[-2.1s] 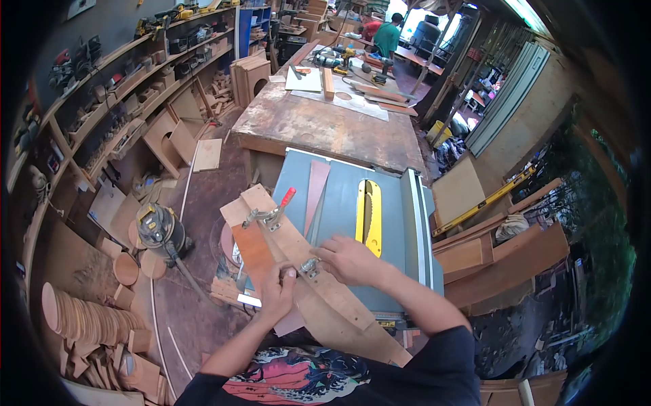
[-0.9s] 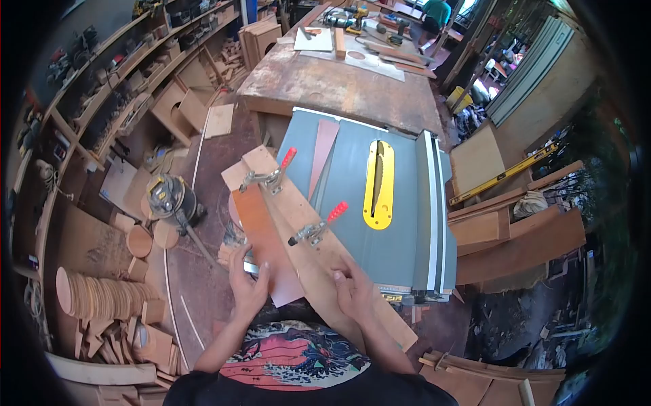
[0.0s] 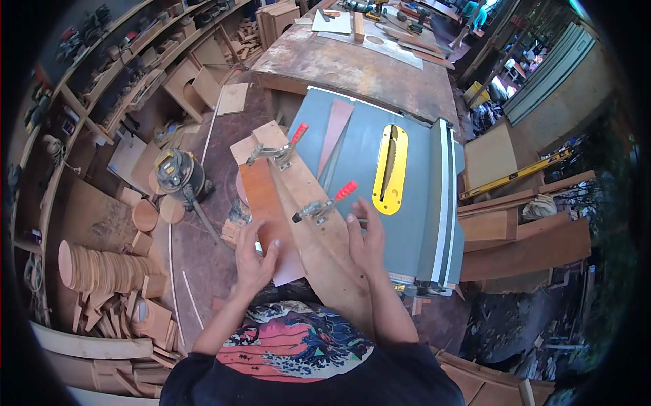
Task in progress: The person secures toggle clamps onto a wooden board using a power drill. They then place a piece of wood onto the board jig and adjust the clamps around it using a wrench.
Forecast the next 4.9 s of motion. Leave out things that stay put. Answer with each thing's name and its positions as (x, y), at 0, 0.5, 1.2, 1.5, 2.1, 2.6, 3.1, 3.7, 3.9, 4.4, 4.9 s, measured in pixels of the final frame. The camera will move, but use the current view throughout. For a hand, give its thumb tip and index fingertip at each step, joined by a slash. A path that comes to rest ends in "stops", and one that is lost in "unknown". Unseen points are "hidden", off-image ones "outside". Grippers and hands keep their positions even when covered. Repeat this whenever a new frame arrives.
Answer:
left hand: (275, 244)/(263, 223) (268, 246)/(253, 226) (154, 260)/(151, 251) (117, 283)/(111, 272) (110, 202)/(114, 204) (129, 114)/(129, 119) (130, 113)/(128, 119) (133, 117)/(131, 123) (132, 116)/(130, 122) (140, 124)/(139, 124) (153, 225)/(156, 215)
right hand: (352, 218)/(360, 198) (342, 214)/(353, 194) (171, 266)/(176, 269) (129, 262)/(129, 259) (133, 202)/(138, 198) (160, 187)/(170, 188) (167, 212)/(172, 218) (165, 229)/(172, 235) (161, 231)/(167, 239) (149, 181)/(158, 178) (169, 231)/(174, 224)

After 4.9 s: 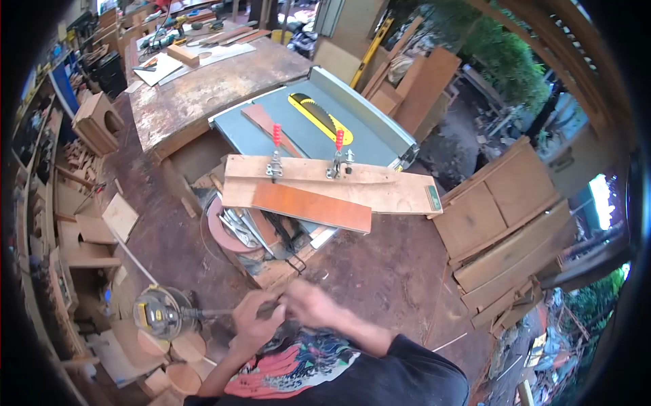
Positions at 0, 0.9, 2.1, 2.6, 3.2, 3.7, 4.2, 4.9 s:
black open-end wrench: hidden hidden hidden hidden (367, 141) (363, 149) (362, 151) (361, 166)
left hand: (280, 306)/(274, 294) (353, 162)/(346, 152) (354, 159)/(353, 151) (357, 164)/(355, 154) (342, 171)/(332, 157) (325, 158)/(316, 155) (347, 140)/(346, 153) (346, 138)/(345, 152)
right hand: (285, 298)/(281, 288) (357, 147)/(353, 143) (371, 147)/(373, 152) (382, 144)/(378, 157) (376, 142)/(383, 154) (381, 158)/(389, 158) (384, 149)/(389, 155) (376, 142)/(381, 151)

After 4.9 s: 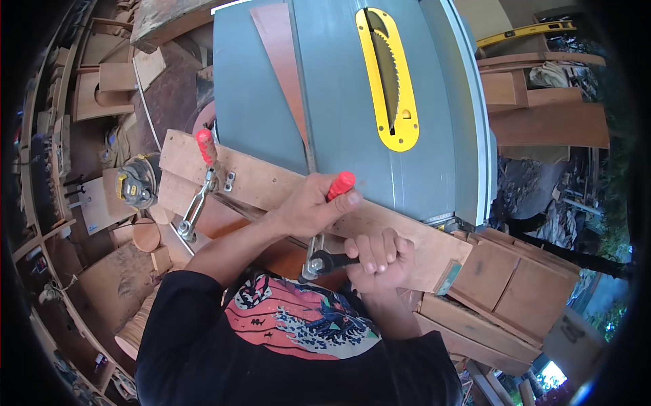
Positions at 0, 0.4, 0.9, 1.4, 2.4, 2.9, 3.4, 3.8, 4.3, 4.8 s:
plywood jig board with clamps: (310, 218) (313, 212) (318, 204) (326, 202) (319, 207) stops
black open-end wrench: (341, 261) (345, 241) (349, 209) (352, 246) (352, 234) (347, 240) (335, 260) (337, 254) (335, 259) (333, 265)
red-handled toggle clamp: (323, 223) (324, 226) (325, 215) (324, 214) (317, 230) (316, 231) (318, 232) (318, 228) (323, 225) (313, 235)
left hand: (360, 194)/(345, 208) (360, 190)/(342, 204) (358, 177)/(349, 190) (361, 184)/(354, 189) (312, 260)/(309, 243) (308, 255)/(312, 242) (308, 260)/(308, 247) (309, 257)/(310, 247) (308, 271)/(310, 260) (307, 261)/(311, 248)
right hand: (409, 232)/(396, 260) (409, 211)/(398, 236) (384, 189)/(381, 192) (359, 256)/(358, 237) (341, 248)/(340, 234) (355, 254)/(358, 242) (348, 274)/(334, 252) (354, 266)/(344, 253) (289, 275)/(290, 265) (346, 267)/(345, 263)

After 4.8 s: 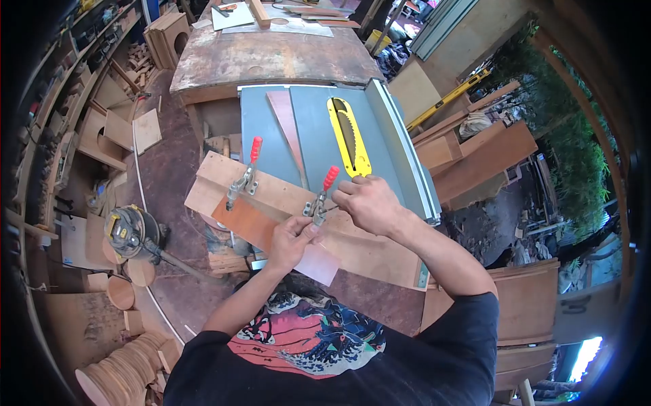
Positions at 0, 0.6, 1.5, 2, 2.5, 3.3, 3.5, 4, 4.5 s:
black open-end wrench: (336, 206) (338, 234) (334, 202) stops
right hand: (344, 207)/(343, 201) (324, 228)/(326, 221) (325, 212)/(320, 209) (325, 214)/(318, 208) stops

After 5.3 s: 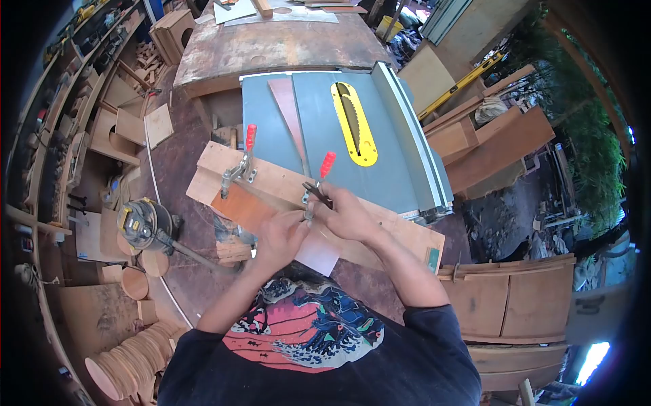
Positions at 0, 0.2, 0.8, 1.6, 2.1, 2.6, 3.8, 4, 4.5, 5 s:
reddish-brown wood piece: (274, 228) (273, 227) (267, 214) (273, 215) (272, 214) (278, 216) stops
black open-end wrench: (319, 196) (316, 219) (302, 229) (339, 191) (338, 174) (350, 154) (337, 172) (339, 173) (348, 200) (343, 218)
red-handled toggle clamp: (315, 191) (314, 193) (311, 194) (306, 203) (308, 201) (326, 180) (316, 191) stops
left hand: (308, 227)/(307, 214) (295, 256)/(296, 225) (294, 246)/(294, 217) (294, 243)/(297, 189) (304, 246)/(301, 195) (315, 218)/(301, 192) (305, 201)/(321, 213) (305, 202)/(321, 212) (304, 211)/(317, 212) (305, 212)/(316, 206)
right hand: (310, 205)/(314, 203) (304, 225)/(308, 221) (303, 238)/(300, 226) (314, 186)/(318, 177) (321, 172)/(322, 169) (333, 150)/(337, 152) (324, 191)/(319, 182) (323, 193)/(318, 180) (321, 210)/(326, 192) (330, 219)/(337, 199)

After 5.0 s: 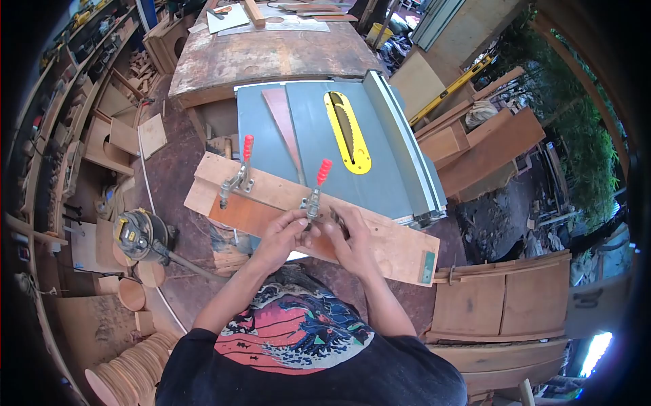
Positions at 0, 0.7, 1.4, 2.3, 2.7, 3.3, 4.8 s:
black open-end wrench: (341, 225) (335, 227) (325, 226) (323, 227) (323, 228) (321, 226) (331, 195)
red-handled toggle clamp: (313, 199) (314, 200) (314, 199) (316, 199) (316, 199) (316, 198) (308, 211)
left hand: (303, 220)/(314, 214) (302, 222)/(311, 212) (304, 219)/(313, 211) (303, 219)/(313, 210) (304, 221)/(314, 212) (303, 221)/(313, 212) (294, 253)/(295, 223)
right hand: (328, 227)/(334, 207) (316, 221)/(316, 219) (310, 222)/(306, 217) (312, 217)/(308, 216) (313, 217)/(309, 217) (313, 220)/(308, 224) (313, 195)/(324, 191)

